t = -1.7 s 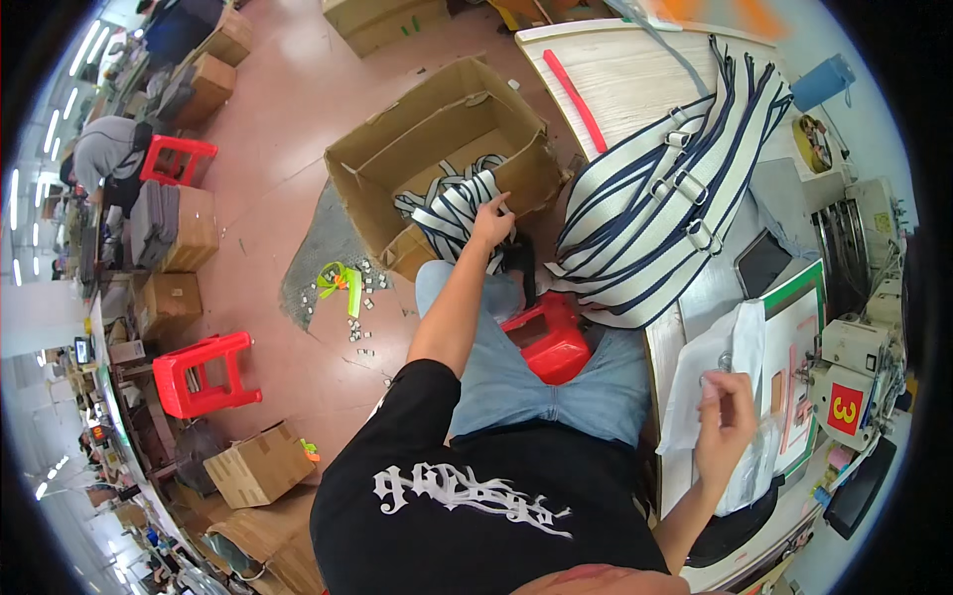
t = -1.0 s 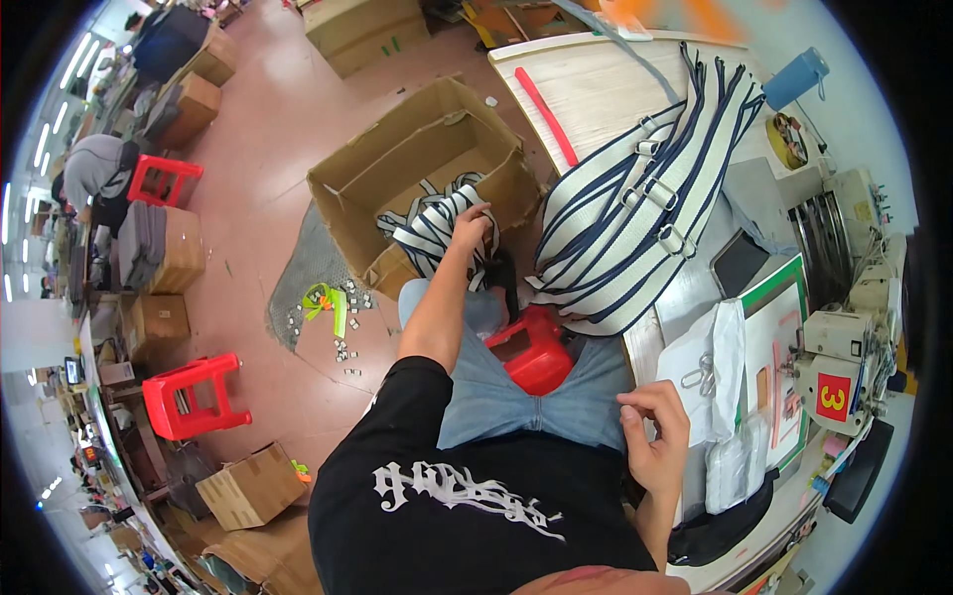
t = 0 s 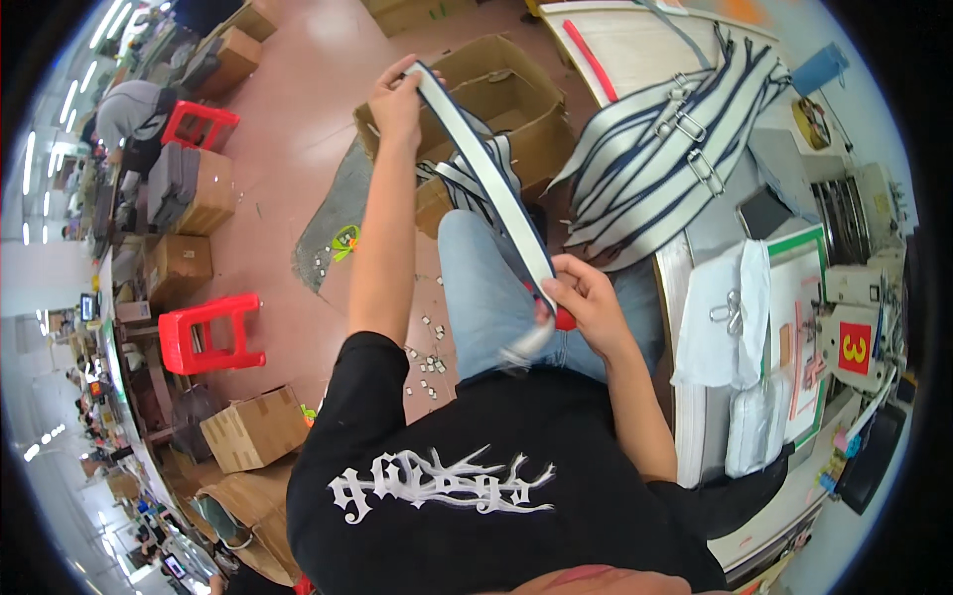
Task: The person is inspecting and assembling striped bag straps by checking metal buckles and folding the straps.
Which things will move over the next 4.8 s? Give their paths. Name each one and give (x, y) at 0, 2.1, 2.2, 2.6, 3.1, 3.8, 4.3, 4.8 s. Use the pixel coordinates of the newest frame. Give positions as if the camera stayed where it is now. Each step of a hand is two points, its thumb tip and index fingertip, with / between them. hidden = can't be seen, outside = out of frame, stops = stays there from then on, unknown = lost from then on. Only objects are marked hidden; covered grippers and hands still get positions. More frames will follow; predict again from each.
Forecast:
white strap with navy edges and slider buckle: (488, 181) (548, 281) (570, 279) (544, 238) (531, 185) (581, 269) (561, 242) (558, 243)
left hand: (418, 72)/(417, 58) (377, 103)/(385, 93) (381, 100)/(390, 90) (492, 102)/(557, 98) (472, 85)/(506, 88) (426, 88)/(446, 90) (547, 174)/(581, 178) (563, 208)/(564, 201)
right hand: (546, 284)/(538, 281) (709, 512)/(676, 505) (736, 492)/(696, 476) (589, 253)/(575, 210) (565, 280)/(576, 236) (695, 412)/(688, 398) (570, 237)/(577, 230) (610, 269)/(616, 265)

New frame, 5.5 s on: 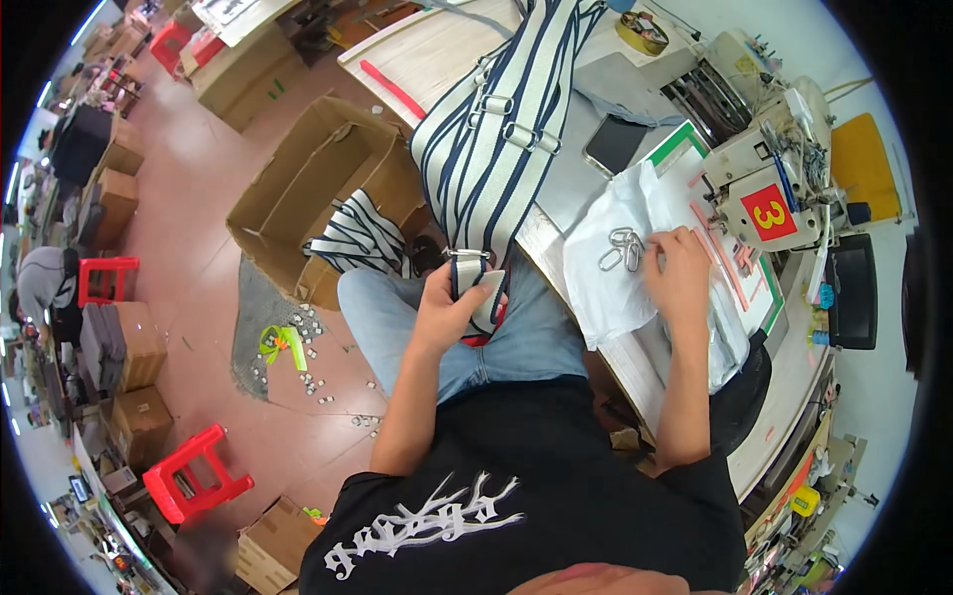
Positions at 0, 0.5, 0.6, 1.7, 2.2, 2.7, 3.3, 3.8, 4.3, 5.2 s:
white strap with navy edges and slider buckle: (475, 283) (487, 289) (493, 288) (470, 294) (454, 281) (462, 266) (470, 265) (471, 272) (472, 284) (486, 282)
oval metal ring: (652, 247) (655, 239) (629, 241) (498, 295) hidden hidden hidden hidden hidden hidden
left hand: (489, 284)/(486, 270) (509, 292)/(501, 278) (515, 293)/(508, 281) (484, 287)/(490, 268) (451, 256)/(476, 225) (451, 283)/(481, 232) (462, 273)/(487, 228) (451, 281)/(481, 241) (462, 291)/(462, 275) (472, 291)/(470, 276)
right hand: (656, 252)/(655, 243) (659, 243)/(662, 241) (637, 249)/(643, 246) (589, 271)/(586, 257) (480, 284)/(480, 265) (478, 258)/(496, 248) (485, 261)/(495, 241) (486, 273)/(483, 243) (484, 287)/(481, 277) (482, 294)/(484, 262)

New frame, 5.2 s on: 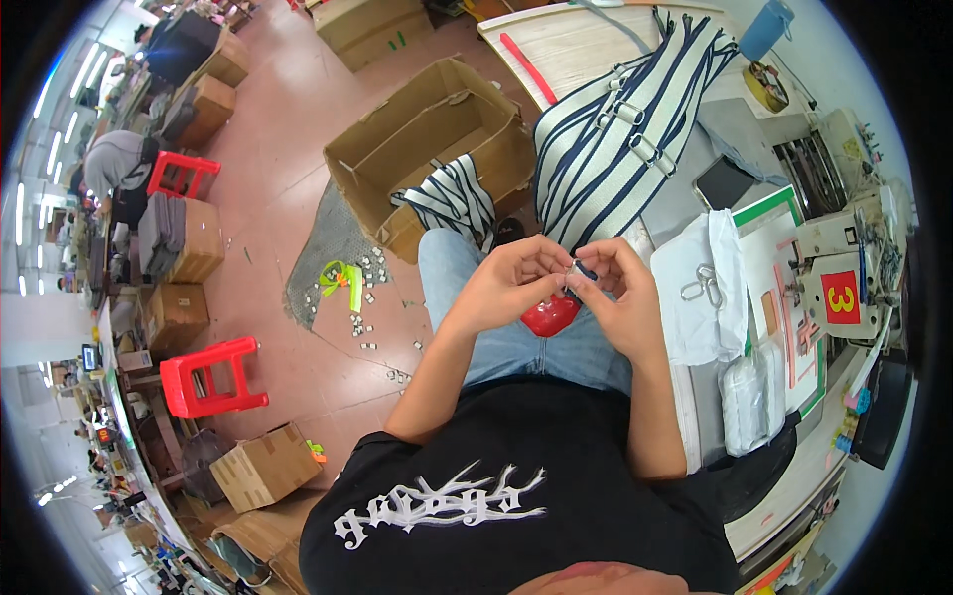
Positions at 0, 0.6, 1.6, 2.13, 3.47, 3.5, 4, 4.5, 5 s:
white strap with navy edges and slider buckle: (578, 275) (556, 267) (481, 285) (479, 247) (503, 240) (502, 240) (568, 140) (663, 143) (660, 173)
oval metal ring: hidden hidden hidden hidden (682, 274) (684, 276) (751, 166) (752, 40) (736, 36)
left hand: (563, 279)/(564, 265) (555, 255)/(567, 250) (422, 215)/(439, 213) (367, 164)/(367, 173) (351, 221)/(347, 236) (351, 221)/(348, 234) (414, 169)/(404, 163) (569, 274)/(568, 279) (577, 289)/(571, 278)
right hand: (572, 285)/(582, 256) (551, 284)/(572, 253) (531, 328)/(533, 281) (579, 358)/(579, 320) (666, 291)/(670, 251) (668, 297)/(673, 254) (742, 178)/(742, 146) (751, 43)/(758, 39) (731, 28)/(730, 31)

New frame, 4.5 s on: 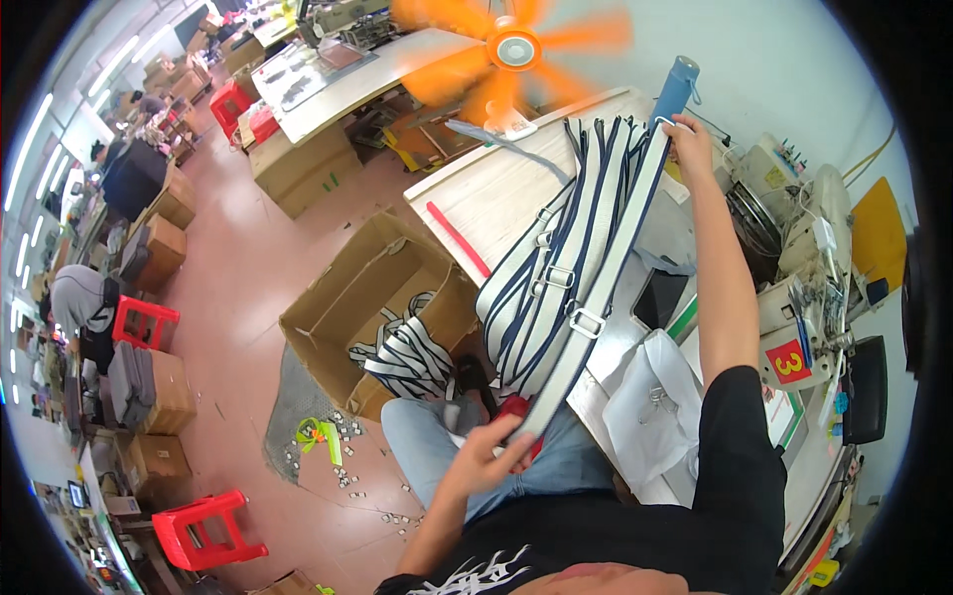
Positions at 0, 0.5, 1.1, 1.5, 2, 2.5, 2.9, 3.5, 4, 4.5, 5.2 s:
white strap with navy edges and slider buckle: (596, 297) (597, 314) (593, 337) (593, 337) (593, 337) (593, 337) (593, 337) hidden hidden hidden hidden
white strap with navy edges and slider buckle: hidden hidden hidden hidden hidden (417, 324) (428, 370) (435, 404) (455, 412) (466, 455) (487, 456)
left hand: (531, 439)/(531, 440) (542, 436)/(535, 425) (470, 409)/(473, 405) (405, 365)/(401, 353) (431, 368)/(430, 359) (432, 337)/(431, 327) (413, 359)/(414, 349) (315, 310)/(314, 303) (327, 326)/(327, 318) (515, 486)/(527, 443) (503, 447)/(533, 435)
right hand: (664, 127)/(669, 118) (641, 112)/(640, 114) (694, 302)/(686, 302) (676, 409)/(675, 409) (641, 431)/(636, 428) (654, 431)/(649, 429) (488, 423)/(486, 390) (535, 484)/(529, 471) (570, 489)/(554, 483) (549, 471)/(529, 445) (550, 423)/(537, 407)

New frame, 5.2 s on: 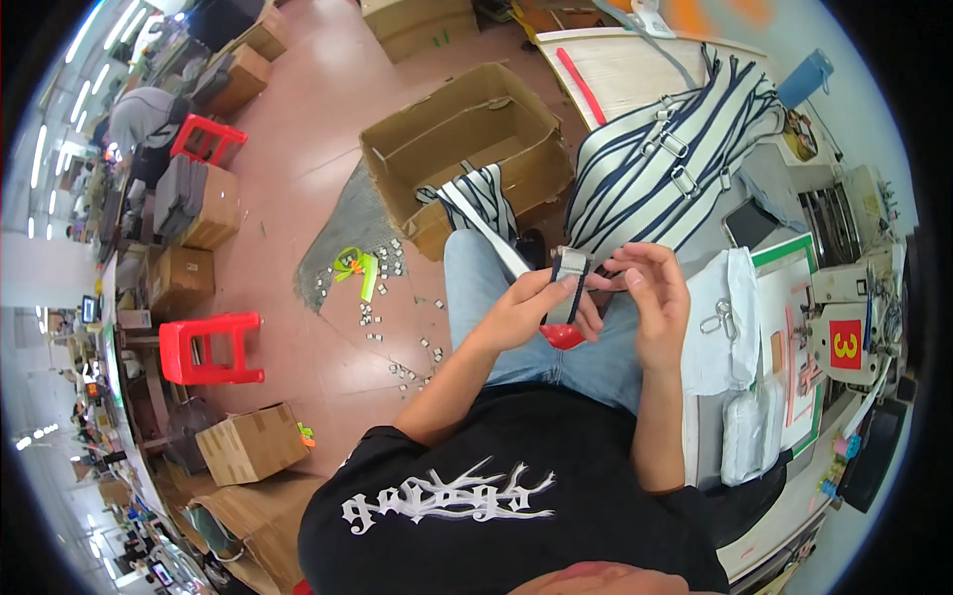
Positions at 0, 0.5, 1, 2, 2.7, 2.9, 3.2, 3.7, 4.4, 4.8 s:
white strap with navy edges and slider buckle: (554, 286) (499, 255) (549, 297) (541, 221) (532, 246) (556, 271) (551, 254) (554, 247) (587, 284) (591, 290)
left hand: (575, 280)/(604, 285) (440, 146)/(460, 138) (387, 120)/(421, 116) (509, 131)/(536, 137) (375, 95)/(389, 96) (437, 110)/(454, 116) (539, 194)/(563, 194) (579, 258)/(573, 240) (604, 305)/(604, 290) (605, 309)/(605, 294)
right hand: (632, 270)/(623, 249) (552, 354)/(549, 354) (745, 459)/(723, 445) (561, 255)/(559, 244) (694, 429)/(675, 418) (674, 368)/(656, 355) (583, 261)/(585, 291) (715, 322)/(717, 311) (747, 336)/(753, 329) (763, 344)/(765, 340)

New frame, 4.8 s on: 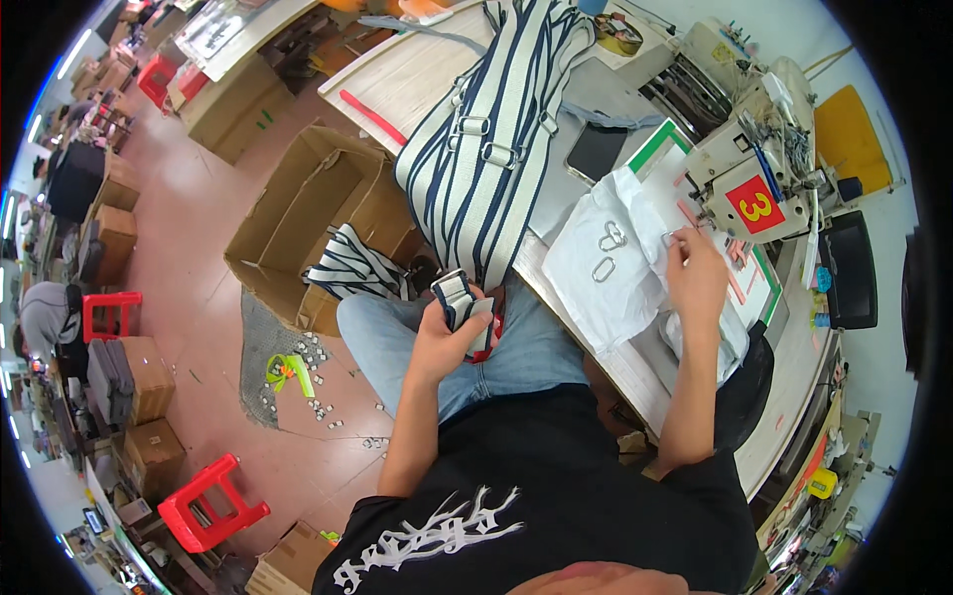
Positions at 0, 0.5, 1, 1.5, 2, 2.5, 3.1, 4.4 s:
white strap with navy edges and slider buckle: (465, 305) (471, 298) (465, 306) (489, 289) (476, 300) (493, 283) (491, 290) (451, 279)
oval metal ring: (670, 238) (502, 307) (499, 301) (495, 298) hidden hidden hidden hidden
left hand: (487, 314)/(481, 301) (514, 317)/(497, 303) (498, 310)/(491, 291) (488, 299)/(481, 293) (462, 283)/(488, 261) (478, 298)/(501, 260) (476, 298)/(473, 284) (392, 288)/(409, 268)
right hand: (669, 252)/(670, 247) (520, 313)/(514, 298) (510, 315)/(508, 294) (564, 238)/(558, 235) (503, 301)/(498, 283) (512, 278)/(507, 264) (516, 284)/(512, 282) (507, 298)/(510, 261)

